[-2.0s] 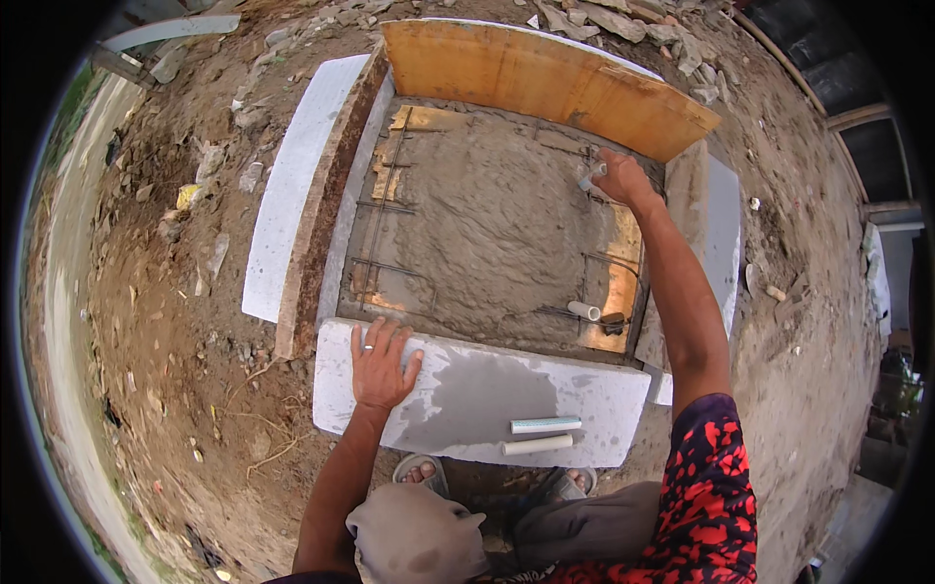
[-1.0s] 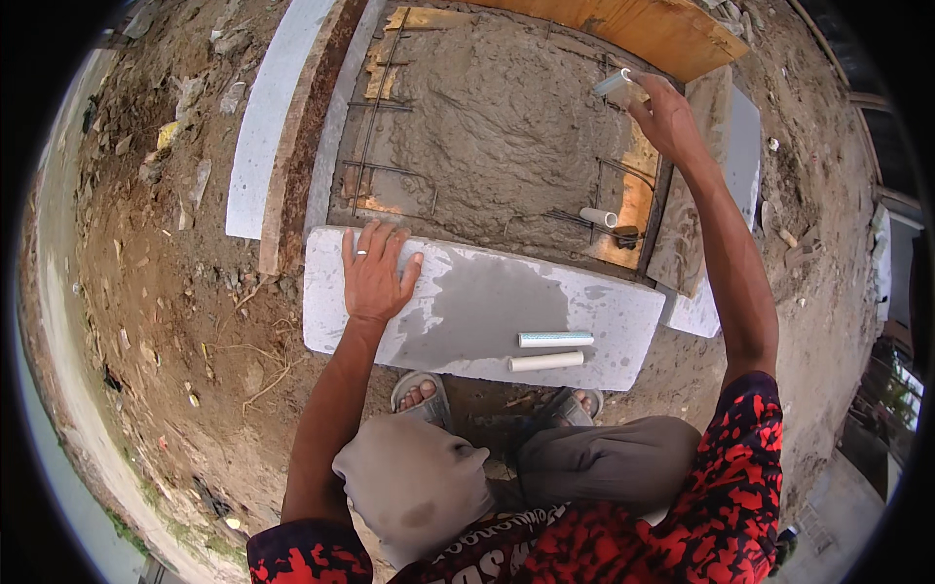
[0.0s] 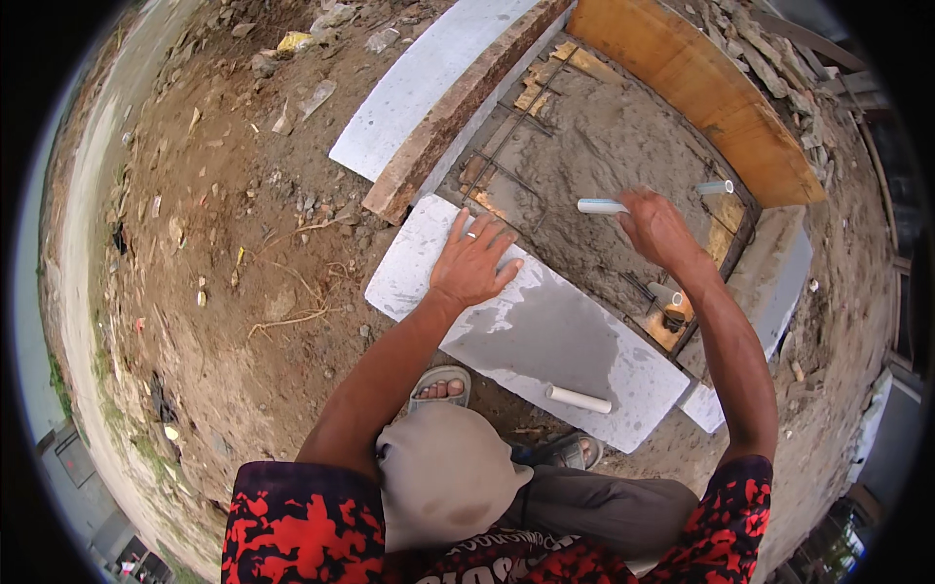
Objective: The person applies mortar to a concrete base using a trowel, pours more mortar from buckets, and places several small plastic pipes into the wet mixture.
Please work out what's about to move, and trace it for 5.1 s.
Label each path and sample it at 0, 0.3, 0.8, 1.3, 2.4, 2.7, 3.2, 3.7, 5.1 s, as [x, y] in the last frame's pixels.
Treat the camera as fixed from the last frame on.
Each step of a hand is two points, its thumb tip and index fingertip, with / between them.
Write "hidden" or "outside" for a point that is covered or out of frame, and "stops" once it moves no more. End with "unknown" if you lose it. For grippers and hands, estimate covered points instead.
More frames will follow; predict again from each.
short white plastic pipe: [606, 206] [587, 198] [574, 197] hidden [576, 190] stops
short white plastic pipe: [580, 399] [580, 399] [580, 399] [580, 399] [578, 391] [660, 238] [648, 112] [630, 117] hidden
left hand: [516, 263]/[509, 236] [523, 257]/[514, 229] [533, 254]/[524, 227] [547, 249]/[540, 222] [542, 255]/[534, 228] [541, 252]/[532, 225] [547, 241]/[536, 214] [547, 234]/[537, 209] [560, 228]/[553, 200]
right hand: [627, 220]/[626, 207] [602, 202]/[598, 189] [592, 197]/[590, 199] [597, 188]/[590, 185] [604, 407]/[607, 386] [697, 262]/[696, 242] [675, 104]/[671, 101] [655, 106]/[651, 102] [661, 104]/[654, 99]

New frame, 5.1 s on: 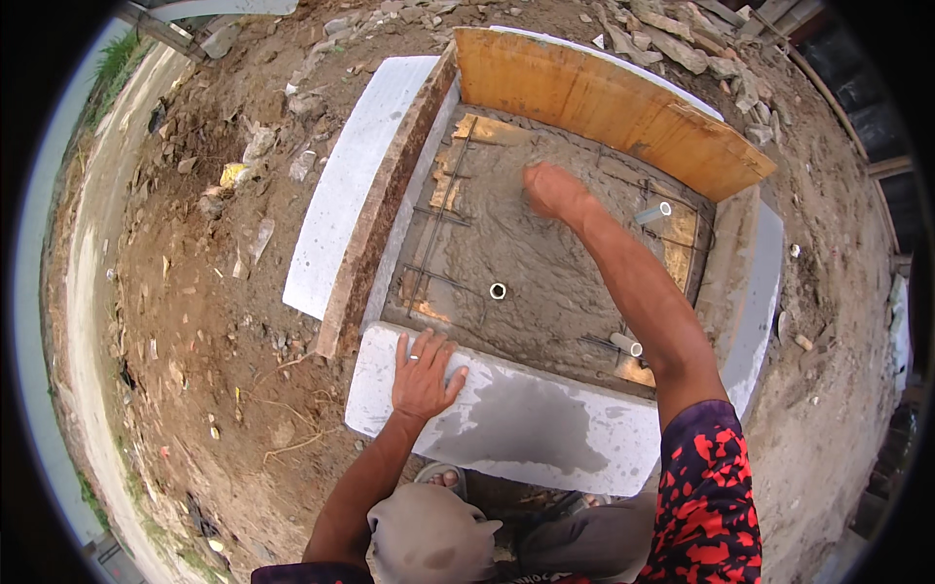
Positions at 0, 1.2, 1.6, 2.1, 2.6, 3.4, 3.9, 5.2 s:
short white plastic pipe: hidden hidden [533, 196] [535, 192] [592, 100] [549, 186] [544, 195] [540, 200]
right hand: [545, 191]/[538, 186] [549, 198]/[546, 193] [543, 198]/[534, 192] [542, 194]/[540, 187] [593, 113]/[593, 111] [541, 192]/[551, 179] [537, 198]/[541, 190] [536, 202]/[537, 195]

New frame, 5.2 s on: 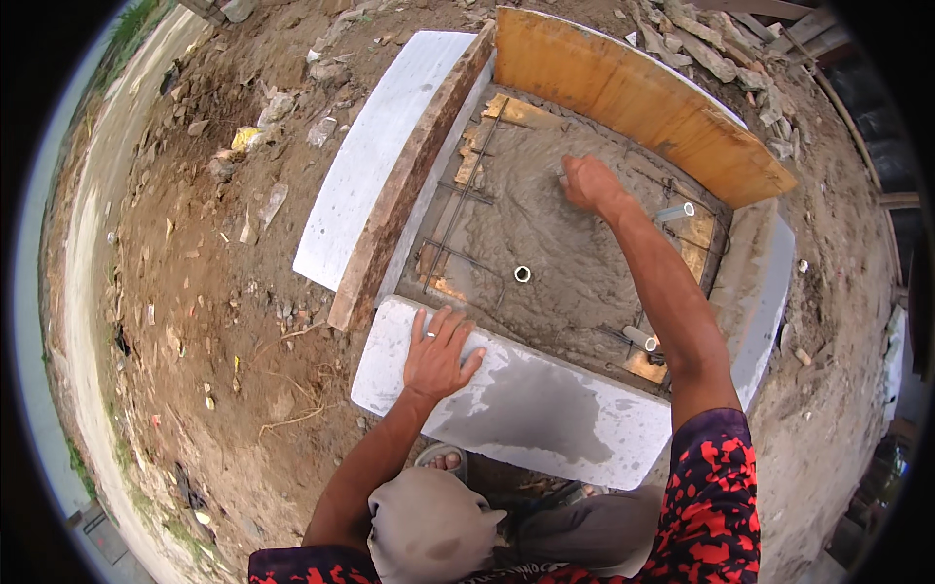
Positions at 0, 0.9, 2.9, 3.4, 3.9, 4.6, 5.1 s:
short white plastic pipe: [564, 180] [570, 169] hidden [569, 160] stops
right hand: [572, 179]/[572, 172] [575, 173]/[575, 161] [570, 489]/[573, 471] [581, 489]/[588, 482] outside [836, 471]/[841, 460] [809, 379]/[813, 369]

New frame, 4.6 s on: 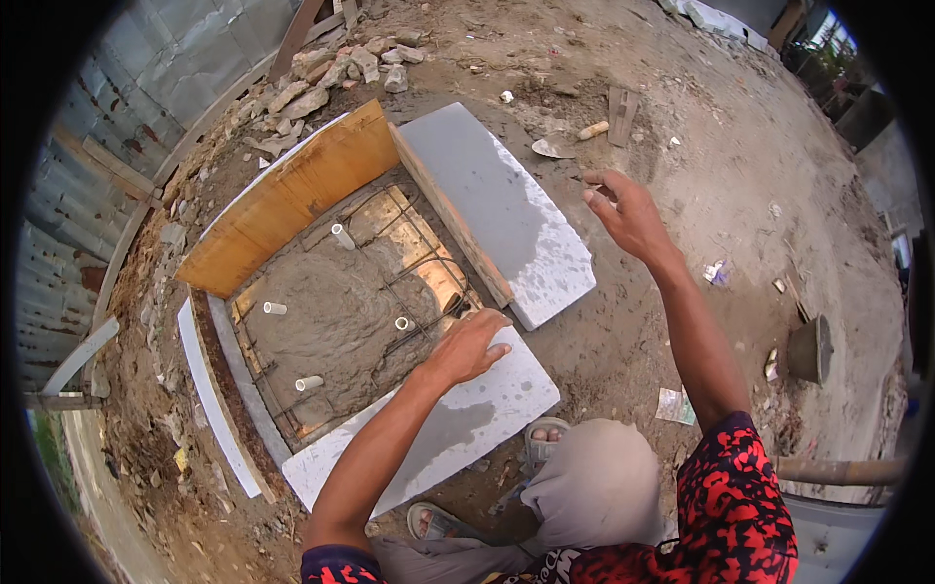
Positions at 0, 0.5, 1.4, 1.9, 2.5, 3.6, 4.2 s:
wooden-handled trowel: [567, 142] [567, 142] [564, 163] [558, 166] [294, 354] [341, 371] [324, 334]
left hand: [501, 351]/[499, 325] [532, 334]/[525, 310] [518, 354]/[509, 335] [517, 385]/[509, 366] [465, 450]/[456, 430] [354, 501]/[344, 488] [347, 491]/[339, 480]
right hand: [587, 201]/[585, 184] [584, 159]/[579, 148] [578, 151]/[570, 144] [562, 198]/[555, 185] [325, 375]/[316, 365] [347, 379]/[345, 373] [333, 354]/[346, 341]

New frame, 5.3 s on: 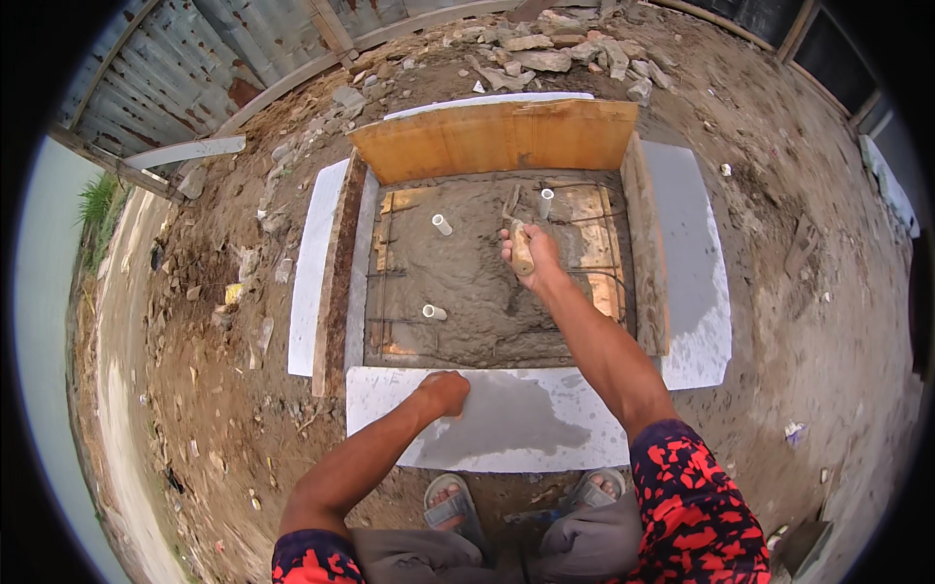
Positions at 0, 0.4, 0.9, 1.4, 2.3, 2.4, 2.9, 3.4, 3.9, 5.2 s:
wooden-handled trowel: [517, 231] [524, 258] [568, 276] [598, 234] [575, 275] [548, 286] [461, 325] [450, 325] [466, 343] [416, 305]
left hand: [453, 414]/[450, 400] [451, 412]/[449, 397] [450, 419]/[447, 402] [450, 421]/[446, 404] [437, 432]/[433, 416] [438, 432]/[437, 416] [431, 443]/[430, 429] [390, 356]/[385, 345] [413, 342]/[410, 334] [405, 333]/[403, 327]
right hand: [527, 224]/[513, 224] [540, 256]/[526, 259] [583, 277]/[576, 279] [603, 266]/[605, 257] [596, 299]/[594, 280] [582, 316]/[575, 290] [504, 341]/[496, 337] [493, 347]/[489, 340] [502, 365]/[502, 360] [447, 331]/[446, 322]

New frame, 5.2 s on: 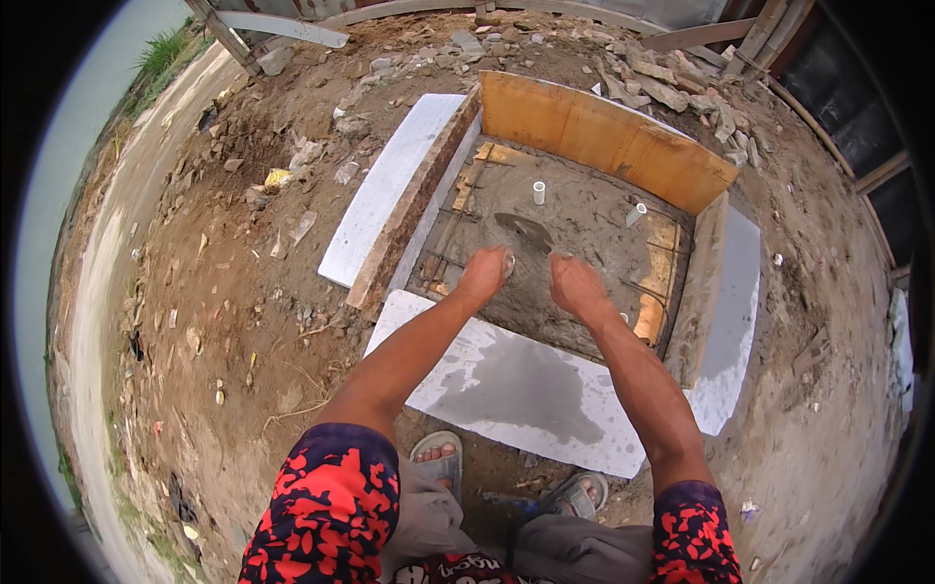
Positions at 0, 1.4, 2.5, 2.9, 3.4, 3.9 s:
wooden-handled trowel: [538, 239] [604, 240] [603, 224] [617, 263] [631, 276] [594, 266]
left hand: [508, 263]/[506, 257] [514, 244]/[511, 228] [534, 204]/[550, 180] [534, 205]/[552, 182] [525, 209]/[540, 180] [505, 218]/[516, 187]
right hand: [560, 274]/[558, 266] [630, 290]/[624, 276] [621, 268]/[618, 259] [639, 299]/[636, 288] [651, 288]/[650, 281] [609, 289]/[609, 287]

